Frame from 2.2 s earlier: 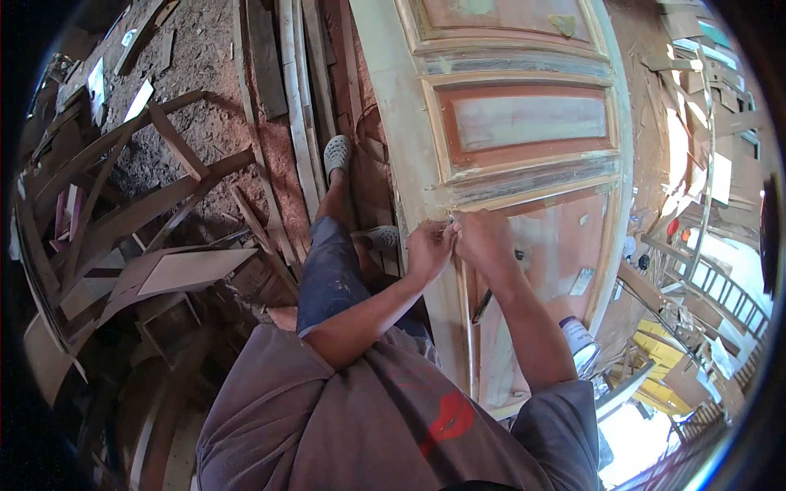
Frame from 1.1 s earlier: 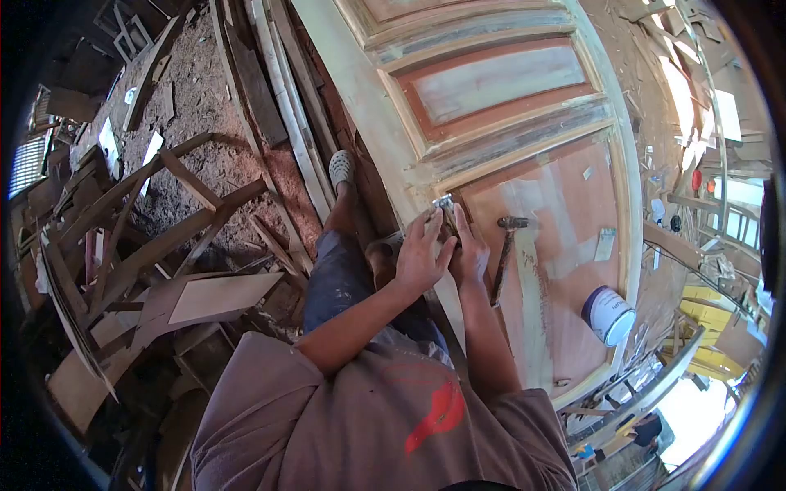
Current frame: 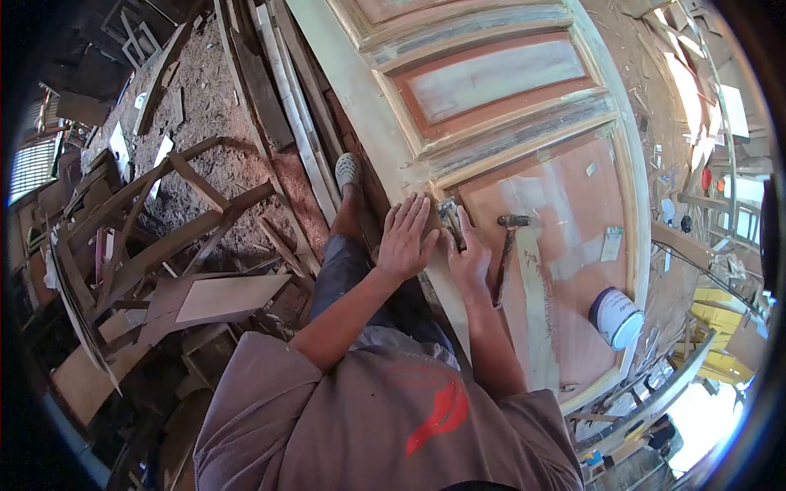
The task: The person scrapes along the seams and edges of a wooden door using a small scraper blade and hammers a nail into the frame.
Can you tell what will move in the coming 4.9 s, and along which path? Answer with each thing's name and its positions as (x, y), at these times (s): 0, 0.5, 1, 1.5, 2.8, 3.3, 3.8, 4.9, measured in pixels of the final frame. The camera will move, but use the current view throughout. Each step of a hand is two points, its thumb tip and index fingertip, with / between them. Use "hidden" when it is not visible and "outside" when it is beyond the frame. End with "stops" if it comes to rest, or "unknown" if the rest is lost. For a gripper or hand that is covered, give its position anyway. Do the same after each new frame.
small metal scraper tool: (451, 222) (446, 213) (447, 214) (446, 212) (469, 223) (447, 215) (449, 214) (455, 218)
left hand: (433, 231)/(424, 197) (428, 235)/(428, 199) (427, 233)/(427, 197) (429, 232)/(430, 197) (434, 212)/(440, 183) (424, 210)/(427, 193) (424, 211)/(433, 182) (426, 230)/(428, 197)
right hand: (446, 232)/(461, 206) (439, 219)/(458, 196) (441, 221)/(458, 198) (439, 211)/(460, 191) (456, 224)/(482, 209) (437, 223)/(457, 201) (439, 223)/(460, 202) (445, 225)/(469, 204)

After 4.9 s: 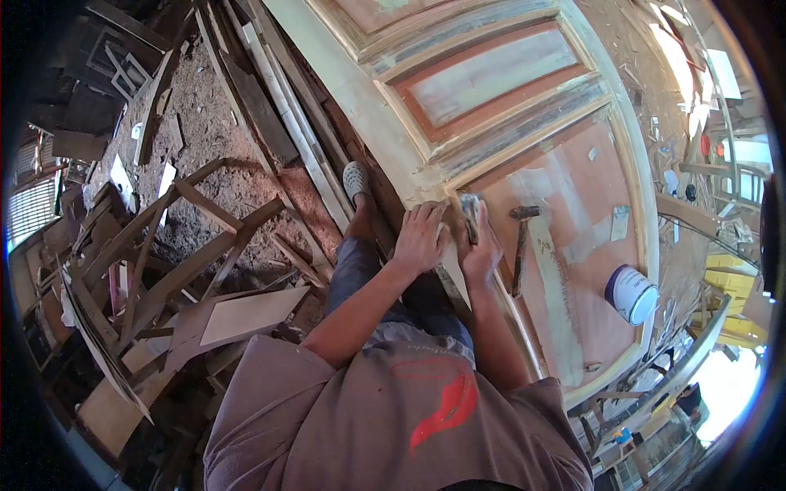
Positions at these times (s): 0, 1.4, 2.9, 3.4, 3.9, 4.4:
small metal scraper tool: (470, 216) (423, 133) (435, 94) (438, 101) (444, 100) (449, 107)
left hand: (444, 231)/(443, 199) (369, 82)/(368, 73) (309, 143)/(309, 138) (314, 80)/(321, 64) (348, 34)/(356, 5) (349, 53)/(368, 28)
right hand: (462, 224)/(482, 202) (410, 138)/(437, 115) (419, 96)/(454, 97) (424, 105)/(457, 108) (428, 107)/(460, 107) (432, 114)/(451, 117)

